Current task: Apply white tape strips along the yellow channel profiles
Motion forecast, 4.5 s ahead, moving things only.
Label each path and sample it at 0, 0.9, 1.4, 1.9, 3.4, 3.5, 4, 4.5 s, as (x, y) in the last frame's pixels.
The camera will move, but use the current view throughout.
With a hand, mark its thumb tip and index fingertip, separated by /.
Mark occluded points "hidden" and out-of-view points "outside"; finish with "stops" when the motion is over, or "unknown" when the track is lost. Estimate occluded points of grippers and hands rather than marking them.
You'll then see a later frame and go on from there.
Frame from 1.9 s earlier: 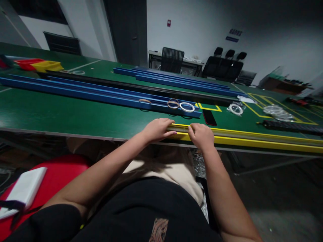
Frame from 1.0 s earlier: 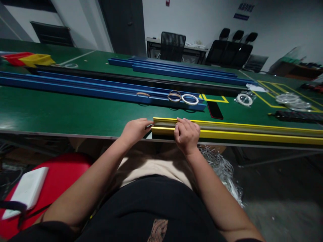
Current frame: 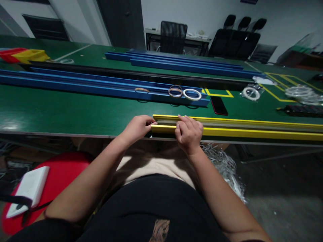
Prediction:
long yellow channel profile: (237, 130) (241, 129) (229, 128) (219, 128) (224, 129) (229, 130) (246, 131) (217, 127)
white tape backing strip: (155, 124) (160, 121) (156, 121) (154, 120) (178, 118) (186, 116) (196, 120) (193, 121)
left hand: (156, 123)/(155, 125) (159, 120)/(156, 124) (157, 122)/(156, 123) (156, 121)/(156, 124) (153, 122)/(153, 124) (151, 122)/(151, 120) (193, 133)/(181, 120) (148, 128)/(143, 115)
right hand: (177, 126)/(176, 124) (169, 120)/(166, 122) (161, 119)/(162, 122) (159, 119)/(159, 120) (185, 116)/(184, 116) (192, 114)/(193, 114) (194, 118)/(197, 119) (206, 120)/(199, 120)

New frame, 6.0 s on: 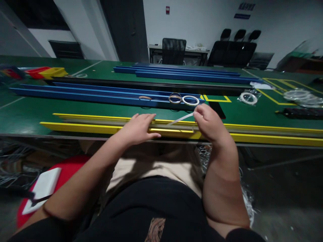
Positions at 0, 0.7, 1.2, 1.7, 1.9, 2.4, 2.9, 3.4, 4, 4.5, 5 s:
long yellow channel profile: (179, 130) (170, 129) (160, 129) (156, 129) (149, 128) (137, 126) (134, 128) (132, 128) (123, 128) stops
white tape backing strip: (184, 118) (191, 126) (190, 124) (207, 119) (195, 118) (190, 128) (187, 116) (210, 120) (162, 138) (152, 139) (171, 146)
left hand: (160, 136)/(157, 116) (166, 132)/(156, 122) (150, 133)/(148, 115) (184, 136)/(173, 125) (163, 134)/(155, 122) (171, 135)/(162, 124) (157, 135)/(152, 120) (184, 137)/(173, 126) (158, 132)/(154, 123) (164, 132)/(164, 125) (172, 133)/(168, 127)
right hand: (193, 112)/(192, 118) (187, 133)/(187, 130) (185, 127)/(191, 128) (194, 120)/(205, 122) (201, 114)/(203, 116) (185, 132)/(187, 132) (190, 119)/(189, 120) (213, 102)/(201, 100) (168, 140)/(168, 128) (154, 134)/(154, 130) (166, 140)/(169, 132)

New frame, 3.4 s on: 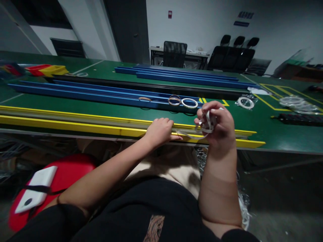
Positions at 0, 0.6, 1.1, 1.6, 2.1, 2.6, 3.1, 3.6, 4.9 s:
long yellow channel profile: (131, 128) (122, 128) (121, 128) (122, 128) (116, 128) (108, 127) (107, 127) (99, 124) (92, 123)
white tape backing strip: (207, 123) (160, 139) (151, 140) (169, 148) (174, 134) (194, 131) (196, 133) (201, 120) (235, 129)
left hand: (182, 138)/(172, 128) (156, 133)/(153, 124) (163, 133)/(162, 126) (170, 134)/(166, 129) (159, 141)/(159, 125) (160, 139)/(160, 120) (165, 139)/(162, 124) (165, 138)/(165, 120) (147, 133)/(145, 120)
right hand: (210, 106)/(199, 104) (166, 142)/(166, 130) (152, 135)/(153, 131) (164, 141)/(167, 133) (181, 117)/(182, 120) (183, 129)/(184, 122) (193, 124)/(194, 127) (192, 120)/(194, 115) (231, 114)/(232, 116)

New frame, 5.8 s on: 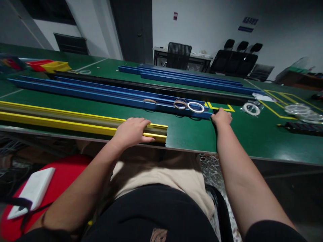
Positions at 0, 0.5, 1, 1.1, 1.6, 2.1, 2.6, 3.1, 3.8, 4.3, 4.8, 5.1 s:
long yellow channel profile: (83, 124) (63, 122) (60, 124) (62, 125) (109, 126) (158, 133) (186, 137) (202, 139) (214, 144) (208, 151) (202, 154) (216, 149)
left hand: (152, 138)/(150, 124) (153, 139)/(150, 124) (172, 146)/(170, 130) (170, 148)/(171, 131) (159, 138)/(152, 126) (144, 137)/(142, 121) (160, 142)/(164, 124) (167, 143)/(161, 128) (152, 143)/(150, 126) (141, 148)/(143, 134) (136, 157)/(137, 140) (147, 159)/(149, 143)
right hand: (212, 114)/(219, 112) (216, 102)/(215, 101) (167, 149)/(167, 129) (173, 150)/(172, 132) (186, 148)/(186, 127) (219, 145)/(218, 132) (193, 144)/(191, 130) (191, 148)/(192, 130) (231, 153)/(225, 156) (226, 152)/(210, 153) (216, 157)/(218, 168) (262, 152)/(245, 139)

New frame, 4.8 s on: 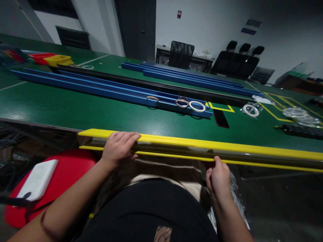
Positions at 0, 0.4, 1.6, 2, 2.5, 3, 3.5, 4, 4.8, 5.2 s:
long yellow channel profile: (202, 150) (216, 145) hidden (166, 79) (164, 126) (161, 130) (161, 131) (163, 129) (206, 136) (236, 144)
left hand: (139, 151)/(140, 135) (149, 154)/(152, 139) (218, 164)/(238, 151) (172, 110)/(189, 77) (156, 131)/(162, 120) (162, 138)/(164, 125) (162, 137)/(164, 120) (147, 133)/(149, 117) (157, 133)/(159, 118) (170, 135)/(167, 124)
right hand: (215, 154)/(217, 164) (259, 148)/(244, 137) unknown

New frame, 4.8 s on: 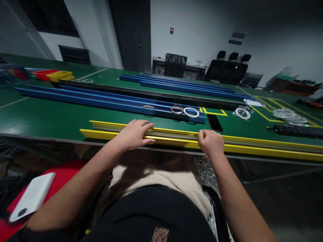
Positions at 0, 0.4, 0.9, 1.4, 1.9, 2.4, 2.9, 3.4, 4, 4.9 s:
long yellow channel profile: (199, 140) (227, 146) (253, 144) (237, 143) (227, 140) (222, 141) (220, 139) (217, 140) (211, 140) (211, 140)
left hand: (153, 140)/(154, 126) (165, 142)/(163, 131) (169, 141)/(170, 128) (162, 135)/(162, 128) (157, 134)/(160, 132) (156, 137)/(161, 135) stops
right hand: (202, 132)/(201, 137) (208, 130)/(205, 133) (197, 129)/(196, 134) (186, 134)/(185, 129) stops

